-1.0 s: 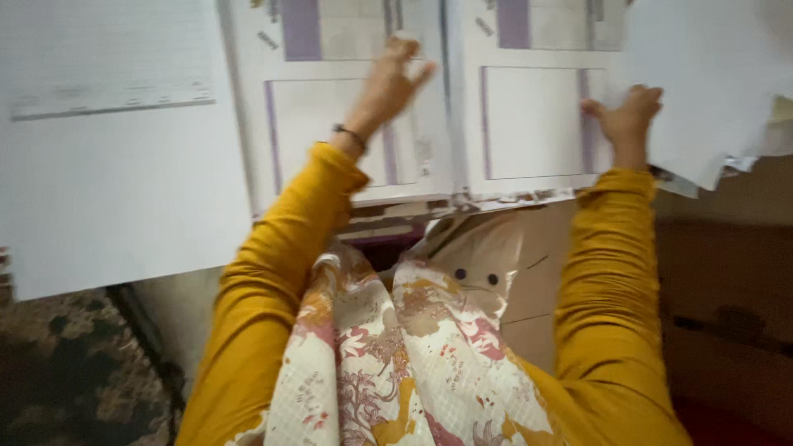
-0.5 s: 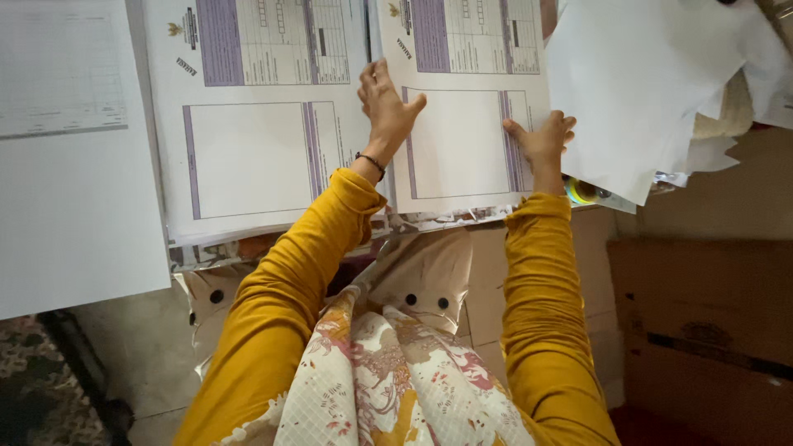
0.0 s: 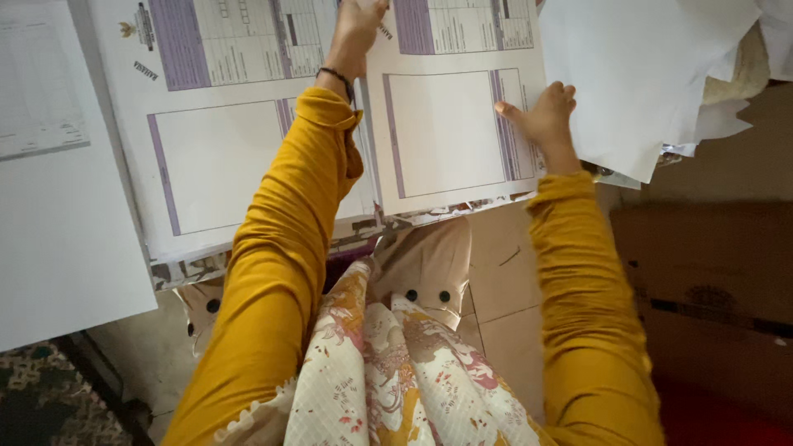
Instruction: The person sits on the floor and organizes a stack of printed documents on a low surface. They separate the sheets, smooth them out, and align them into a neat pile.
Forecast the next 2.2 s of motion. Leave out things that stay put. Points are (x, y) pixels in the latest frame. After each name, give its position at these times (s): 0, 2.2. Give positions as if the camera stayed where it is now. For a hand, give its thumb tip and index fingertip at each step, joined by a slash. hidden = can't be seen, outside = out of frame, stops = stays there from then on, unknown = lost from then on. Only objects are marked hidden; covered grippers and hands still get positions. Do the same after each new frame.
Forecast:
stack of purple-and-white printed forms: (454, 63) (467, 125)
right hand: (492, 108)/(553, 90) outside/(555, 39)

